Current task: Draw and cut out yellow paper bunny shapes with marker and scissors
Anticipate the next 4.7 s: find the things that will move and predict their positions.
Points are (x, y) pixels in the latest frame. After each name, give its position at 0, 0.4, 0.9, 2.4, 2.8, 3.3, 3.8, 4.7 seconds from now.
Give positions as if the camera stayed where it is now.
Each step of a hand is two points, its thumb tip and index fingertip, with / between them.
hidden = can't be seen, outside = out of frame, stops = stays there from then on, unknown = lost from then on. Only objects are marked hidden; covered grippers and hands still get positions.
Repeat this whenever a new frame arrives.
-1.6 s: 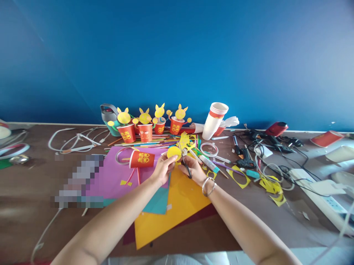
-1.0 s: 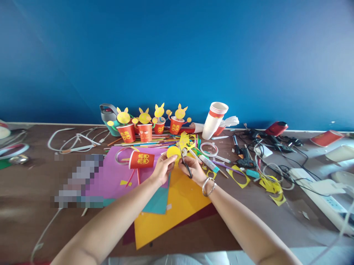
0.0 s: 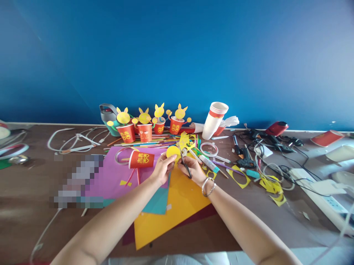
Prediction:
right hand: (176, 167)/(180, 166) (176, 167)/(181, 167) (183, 159)/(186, 160) (182, 159)/(183, 160) (180, 162)/(182, 163) (177, 167)/(179, 165) stops

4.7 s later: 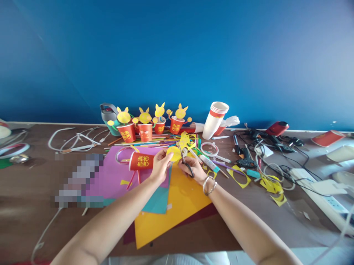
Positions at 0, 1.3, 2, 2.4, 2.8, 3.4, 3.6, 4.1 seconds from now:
black-handled scissors: (185, 161) (197, 153) (194, 150) (189, 140) (186, 141) (190, 152) (190, 153) (203, 149)
round yellow paper bunny head: (174, 154) (174, 154) (178, 160) (177, 162) (176, 164) (173, 168) (173, 168) hidden
jagged yellow paper with drawn outlines: (185, 138) (185, 138) (185, 138) (182, 140) (181, 141) (178, 142) (175, 145) (184, 155)
left hand: (174, 153)/(171, 154) (174, 154)/(171, 150) (175, 164)/(176, 158) (173, 163)/(175, 155) (171, 167)/(175, 164) (176, 151)/(175, 152) (176, 152)/(174, 154) (180, 158)/(179, 159)
right hand: (177, 166)/(181, 166) (190, 153)/(192, 151) (190, 153)/(191, 148) (190, 146)/(189, 140) (189, 147)/(186, 140) (190, 157)/(184, 149) (188, 158)/(186, 149) (195, 149)/(197, 146)

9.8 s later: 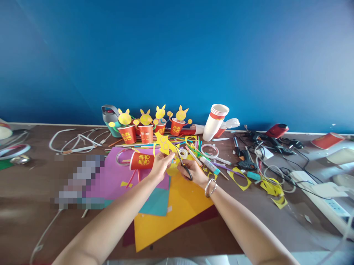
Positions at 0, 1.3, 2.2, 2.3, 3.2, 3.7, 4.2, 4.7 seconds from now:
jagged yellow paper with drawn outlines: (164, 144) (165, 143) (170, 138) (178, 137) (187, 147) (188, 150) stops
right hand: (176, 169)/(180, 171) (178, 170)/(184, 172) (179, 170)/(183, 171) (179, 170)/(184, 172) (184, 170)/(185, 172) stops

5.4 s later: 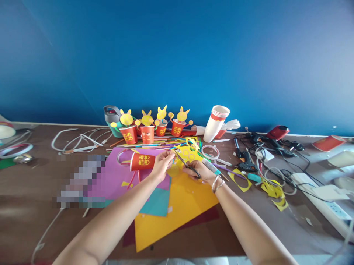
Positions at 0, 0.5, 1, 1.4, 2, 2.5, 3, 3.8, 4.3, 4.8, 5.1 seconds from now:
black-handled scissors: (186, 164) (186, 164) (186, 164) (186, 165) (187, 165) (187, 165) (188, 166) (188, 166) (189, 167) (190, 166) (195, 160)
jagged yellow paper with drawn outlines: (189, 152) (190, 154) (190, 154) (190, 154) (190, 155) (192, 158) (193, 159) (193, 159) (193, 159) (194, 159) (195, 147)
left hand: (176, 153)/(173, 160) (177, 154)/(174, 160) (177, 155)/(175, 159) (178, 155)/(175, 160) (177, 154)/(175, 160) (178, 156)/(175, 160) (177, 157)/(174, 160) (178, 158)/(175, 162) (177, 160)/(174, 163) (177, 161)/(174, 164) (179, 164)/(179, 169)
right hand: (182, 172)/(186, 173) (182, 172)/(185, 172) (181, 171)/(184, 172) (182, 172)/(184, 171) (183, 171)/(185, 172) (183, 171)/(185, 172) (185, 171)/(185, 172) (185, 172)/(185, 173) (186, 173)/(188, 175) (187, 172)/(188, 173) (191, 163)/(189, 165)

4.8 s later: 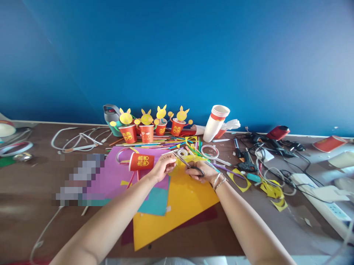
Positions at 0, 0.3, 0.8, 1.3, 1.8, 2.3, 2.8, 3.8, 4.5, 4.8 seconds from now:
black-handled scissors: (189, 166) (194, 160) (200, 153) (193, 157) (198, 153) (190, 161) (183, 164) stops
jagged yellow paper with drawn outlines: (193, 158) (194, 147) (194, 143) stops
small yellow paper scrap: hidden hidden (181, 163) (178, 164) (183, 158) (178, 153) (176, 151) stops
left hand: (176, 160)/(173, 163) (178, 163)/(178, 168) (176, 165)/(180, 159) (173, 165)/(179, 165) (183, 164)/(181, 163) (180, 157)/(177, 161) stops
right hand: (186, 171)/(187, 173) (190, 162)/(188, 165) (192, 153)/(192, 152) (185, 158)/(186, 155) (188, 156)/(192, 152) (181, 164)/(183, 157) (175, 170)/(177, 166) (176, 168)/(179, 168) stops

